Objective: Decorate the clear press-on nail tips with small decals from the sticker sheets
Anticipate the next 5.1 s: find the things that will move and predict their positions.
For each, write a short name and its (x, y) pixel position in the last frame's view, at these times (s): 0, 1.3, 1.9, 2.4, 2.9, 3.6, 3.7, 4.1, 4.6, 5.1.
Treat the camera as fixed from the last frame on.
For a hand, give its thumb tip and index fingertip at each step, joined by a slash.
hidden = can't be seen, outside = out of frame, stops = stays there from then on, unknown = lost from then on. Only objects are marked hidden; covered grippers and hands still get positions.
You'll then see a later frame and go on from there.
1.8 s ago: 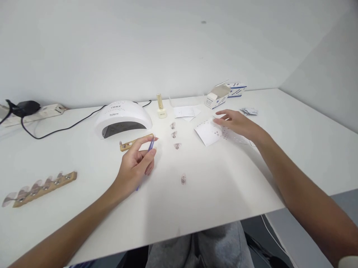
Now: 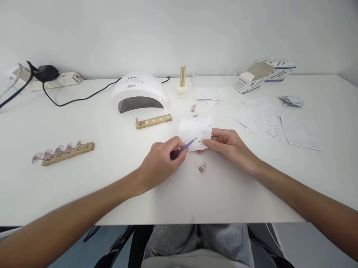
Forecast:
white nail decal sheet: (196, 133) (195, 134) (195, 134) (196, 134) (196, 134) (197, 131) (197, 130) (205, 120) (231, 119) (230, 120)
left hand: (185, 151)/(183, 154) (185, 153)/(184, 155) (185, 153)/(184, 156) (185, 152)/(184, 157) (185, 152)/(184, 157) (188, 150)/(188, 154) (187, 150)/(188, 153) (187, 153)/(189, 155) (184, 146)/(185, 148) (184, 148)/(187, 148)
right hand: (203, 142)/(193, 136) (203, 135)/(194, 137) (204, 136)/(194, 138) (205, 135)/(195, 140) (205, 135)/(195, 139) (204, 137)/(210, 150) (204, 138)/(215, 151) (214, 128)/(217, 141) (239, 120)/(251, 124) (204, 173)/(201, 167)

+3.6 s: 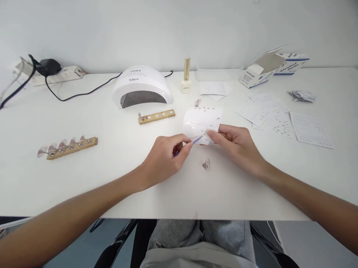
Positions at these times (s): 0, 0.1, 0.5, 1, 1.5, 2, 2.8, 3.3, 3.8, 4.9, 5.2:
purple tweezers with silicone end: (187, 147) (186, 145) (187, 149) (183, 140) (184, 142) (185, 143) (187, 150) (186, 150) (186, 151) (172, 130) (167, 127)
clear nail tip on metal stand: (206, 165) (206, 165) (206, 165) (206, 165) (207, 165) (209, 157) (207, 145) (207, 145) (207, 144) (205, 149) (201, 154)
white nail decal sheet: (201, 126) (202, 125) (210, 115) (237, 114) stops
left hand: (192, 146)/(192, 150) (190, 146)/(191, 149) (191, 149)/(193, 151) (187, 141)/(189, 144) (188, 144)/(191, 144) (187, 144)/(191, 145) (190, 151)/(191, 152) (190, 150)/(191, 152) (190, 151)/(190, 153) (180, 120)/(177, 123) (176, 115)/(171, 120)
right hand: (209, 132)/(215, 146) (209, 133)/(220, 147) (220, 123)/(222, 136) (245, 115)/(258, 120) (208, 170)/(204, 163) (208, 160)/(206, 158) (208, 146)/(206, 146) (209, 146)/(207, 146) (214, 143)/(206, 147) (206, 155)/(205, 151) (202, 157)/(202, 157)

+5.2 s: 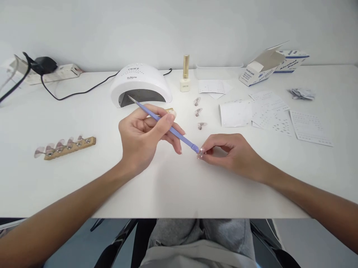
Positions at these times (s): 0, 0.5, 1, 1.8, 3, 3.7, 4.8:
purple tweezers with silicone end: (166, 126) (165, 132) (165, 134) (163, 134) (163, 133) (164, 130) (167, 145)
clear nail tip on metal stand: (201, 153) (199, 153) (199, 153) (198, 155) (202, 160) (203, 177) (204, 178)
left hand: (175, 114)/(170, 118) (182, 122)/(170, 136) (183, 123)/(169, 138) (178, 123)/(168, 139) (183, 123)/(168, 136) (179, 122)/(165, 133) (187, 131)/(183, 130)
right hand: (202, 156)/(201, 156) (200, 156)/(205, 158) (201, 155)/(204, 157) (201, 155)/(203, 158) (202, 161)/(200, 163) (202, 182)/(200, 181) (234, 113)/(248, 88)

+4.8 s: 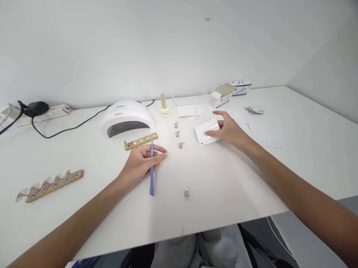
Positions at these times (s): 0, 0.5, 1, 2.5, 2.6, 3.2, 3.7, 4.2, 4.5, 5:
purple tweezers with silicone end: (152, 167) (159, 164) (163, 155) (170, 169) (170, 170) (170, 170) (170, 168) (170, 170) (169, 170) (166, 162)
white nail decal sheet: (208, 131) (188, 140) (178, 142) (175, 154) (175, 154) (176, 155) (176, 149) (179, 146) (179, 144) (206, 140)
left hand: (168, 153)/(166, 152) (165, 153)/(169, 150) (167, 158)/(167, 152) (172, 171)/(168, 177) (172, 171)/(168, 177) (172, 171)/(169, 176) (174, 170)/(173, 172) (173, 170)/(171, 174) (174, 170)/(172, 174) (168, 163)/(169, 169)
right hand: (205, 132)/(213, 112) (196, 137)/(188, 131) (189, 145)/(191, 156) (185, 153)/(190, 166) (185, 153)/(190, 167) (184, 155)/(188, 166) (185, 152)/(188, 165) (186, 155)/(188, 167) (187, 151)/(190, 164) (212, 140)/(226, 148)

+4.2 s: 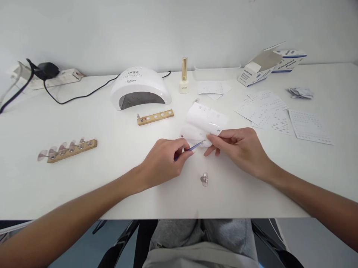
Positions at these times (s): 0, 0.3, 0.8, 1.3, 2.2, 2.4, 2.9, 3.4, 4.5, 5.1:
purple tweezers with silicone end: (186, 151) (186, 152) (184, 143) (181, 139) (181, 138) (180, 138) (180, 138) (179, 138) (185, 150) (186, 151)
clear nail tip on metal stand: (205, 179) (205, 179) (205, 179) (205, 179) (205, 179) (205, 179) (205, 179) (205, 180) (205, 142) (205, 142)
white nail decal sheet: (204, 125) (204, 123) (232, 123) (233, 122) (250, 106) (242, 114) (237, 124) stops
left hand: (190, 152)/(187, 156) (192, 152)/(189, 157) (186, 143)/(186, 150) (184, 139)/(185, 146) (183, 139)/(183, 146) (183, 139)/(183, 146) (182, 139)/(182, 145) (183, 138)/(182, 144) (188, 150)/(186, 155) (189, 151)/(186, 157)
right hand: (209, 137)/(208, 151) (211, 132)/(211, 148) (240, 124)/(255, 136) (219, 167)/(217, 162) (248, 110)/(245, 94) (242, 122)/(233, 105) (237, 127)/(229, 125) (205, 186)/(205, 181) (211, 145)/(209, 145) (211, 145)/(211, 146)

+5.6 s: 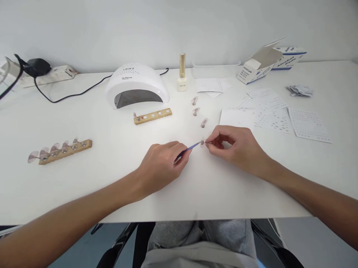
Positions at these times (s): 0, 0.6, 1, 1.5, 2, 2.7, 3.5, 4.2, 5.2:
purple tweezers with silicone end: (185, 152) (185, 152) (179, 127) (167, 130) (167, 133) (163, 129) (159, 126) (166, 128) (171, 141)
clear nail tip on metal stand: (204, 142) (204, 143) (204, 144) (199, 159) (196, 161) (196, 161) (198, 158) (202, 173) (203, 172)
white nail decal sheet: (237, 120) (237, 120) (237, 120) (237, 120) (237, 120) (237, 120) (237, 120) (237, 120) (240, 113)
left hand: (187, 151)/(184, 158) (186, 152)/(182, 161) (179, 130)/(182, 136) (177, 121)/(163, 119) (179, 130)/(174, 131) (177, 127)/(171, 132) (173, 120)/(163, 124) (176, 122)/(167, 126) (183, 128)/(181, 125)
right hand: (211, 145)/(210, 147) (216, 143)/(213, 151) (207, 149)/(207, 147) (207, 159)/(201, 161) (206, 161)/(201, 164) (206, 160)/(201, 166) (200, 161)/(200, 158) (200, 177)/(199, 176) (243, 108)/(253, 114)

